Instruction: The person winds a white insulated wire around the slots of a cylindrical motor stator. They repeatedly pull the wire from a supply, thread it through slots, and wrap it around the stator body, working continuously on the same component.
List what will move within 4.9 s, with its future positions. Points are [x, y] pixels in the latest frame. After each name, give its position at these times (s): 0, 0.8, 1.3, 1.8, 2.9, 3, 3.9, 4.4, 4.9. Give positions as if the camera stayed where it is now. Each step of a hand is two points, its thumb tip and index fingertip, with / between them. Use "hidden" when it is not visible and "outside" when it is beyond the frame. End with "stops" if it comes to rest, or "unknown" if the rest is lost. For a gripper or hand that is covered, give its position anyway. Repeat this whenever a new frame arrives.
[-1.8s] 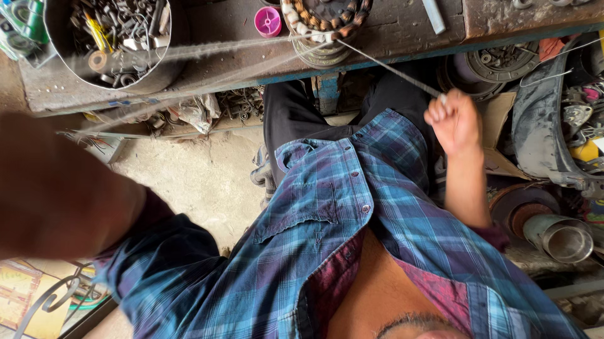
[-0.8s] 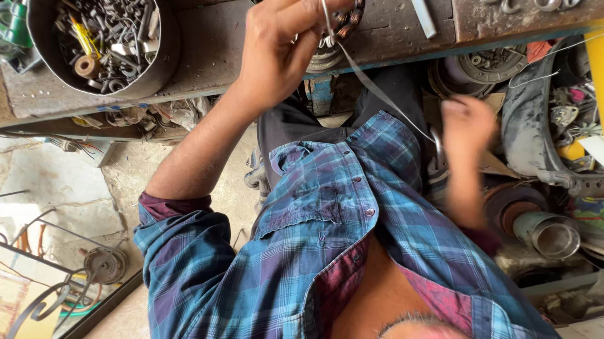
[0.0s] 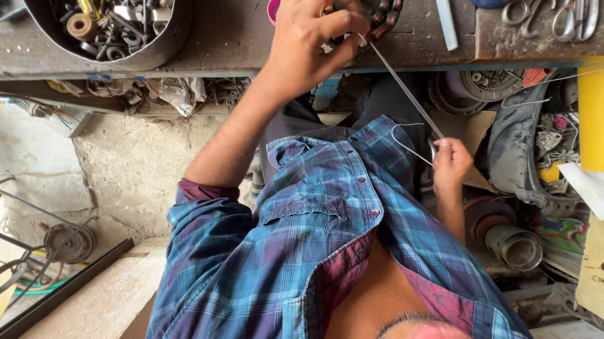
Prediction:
white insulated wire with a thin copper tip: [411, 97] [411, 99] [391, 126] [397, 110] [374, 113] [355, 93] [325, 96] [295, 99] [291, 98]
left hand: [350, 36]/[354, 27] [359, 50]/[363, 34] [367, 41]/[365, 29] [361, 44]/[366, 30] [372, 118]/[365, 116] [312, 81]/[312, 81] [261, 68]/[254, 80] [377, 111]/[374, 104] [397, 105]/[390, 99]
right hand: [445, 140]/[437, 142] [444, 139]/[445, 152] [404, 164]/[418, 171] [421, 155]/[433, 168] [408, 132]/[408, 129] [427, 132]/[426, 129] [445, 131]/[441, 138] [382, 111]/[384, 104] [401, 74]/[411, 66]

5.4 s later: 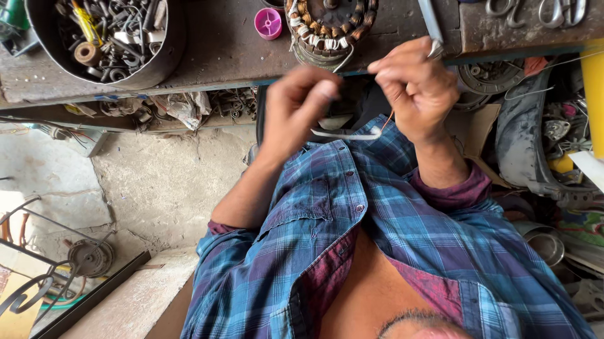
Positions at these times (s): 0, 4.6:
white insulated wire with a thin copper tip: [340, 136] [376, 39]
left hand: [330, 81]/[333, 86] [351, 53]/[358, 40]

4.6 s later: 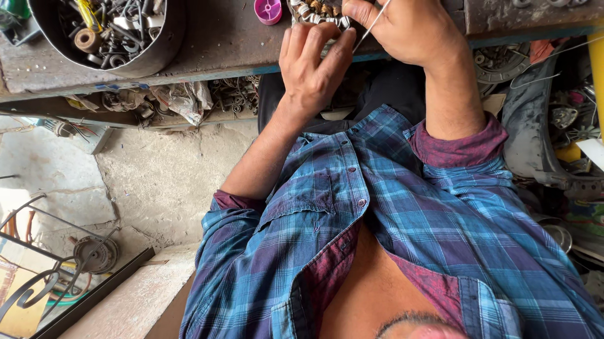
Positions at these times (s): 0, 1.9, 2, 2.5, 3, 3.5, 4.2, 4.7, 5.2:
white insulated wire with a thin copper tip: [372, 26] [362, 60] [365, 59] [362, 56] [360, 49] [363, 30] [364, 23] stops

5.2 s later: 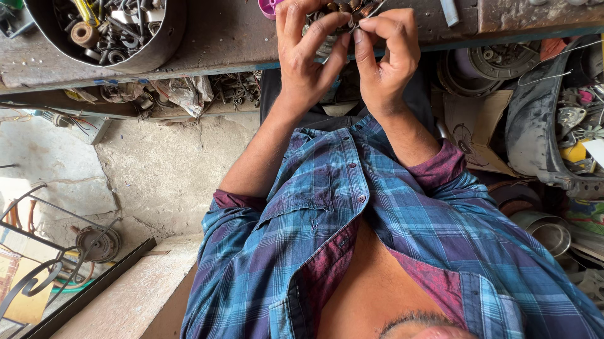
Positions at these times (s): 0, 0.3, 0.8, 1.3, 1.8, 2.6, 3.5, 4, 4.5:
white insulated wire with a thin copper tip: [370, 15] [357, 28] [366, 23] [373, 15] [373, 9] [367, 5] [350, 13] [334, 13] [342, 16]
left hand: [345, 34]/[343, 14] [350, 34]/[338, 10] [354, 33]/[353, 13] [348, 25]/[346, 14] [345, 22]/[342, 12] [340, 24]/[337, 13] [334, 28]/[332, 18] [313, 19]/[318, 21] [323, 29]/[320, 27]

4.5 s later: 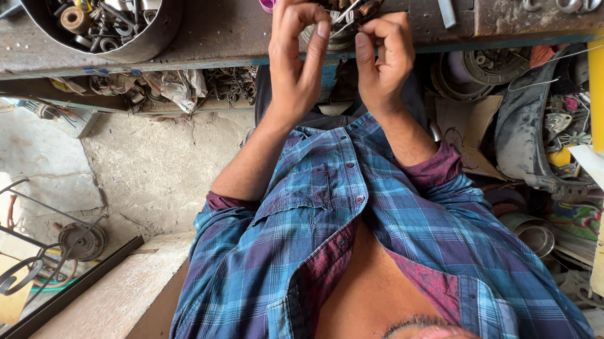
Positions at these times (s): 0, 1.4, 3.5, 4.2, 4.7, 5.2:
white insulated wire with a thin copper tip: [345, 15] [346, 23] [393, 99] [410, 47] [421, 87] [404, 89]
right hand: [362, 33]/[366, 32] [359, 23]/[367, 20] [488, 157]/[502, 158] [426, 69]/[416, 76] [455, 121]/[449, 127] [436, 132]/[432, 136]

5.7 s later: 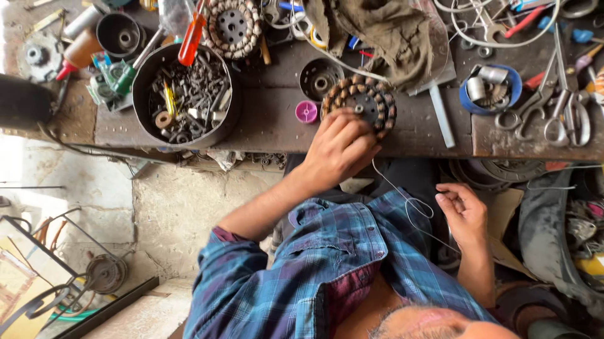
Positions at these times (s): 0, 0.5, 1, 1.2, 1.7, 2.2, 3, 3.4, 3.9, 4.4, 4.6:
white insulated wire with a thin copper tip: [411, 202] [372, 169] [372, 172] [369, 178] [376, 184] [383, 178] [376, 185] [369, 177] [394, 193] [386, 179] [393, 194]
left hand: [379, 150]/[373, 141] [365, 147]/[361, 133] [361, 143]/[360, 132] [358, 138]/[355, 131] [354, 141]/[352, 136] [359, 144]/[357, 135] [364, 154]/[359, 140] [382, 215]/[391, 198] [363, 191]/[365, 169] [322, 163]/[322, 162] [375, 207]/[373, 175]
right hand: [434, 196]/[436, 186] [371, 180]/[367, 178] [374, 191]/[367, 190] [367, 196]/[363, 194] [379, 210]/[381, 213] [403, 199]/[405, 220] [381, 215]/[384, 224] [391, 206]/[390, 209] [425, 197]/[422, 198] [459, 198]/[456, 203] [418, 199]/[417, 199]

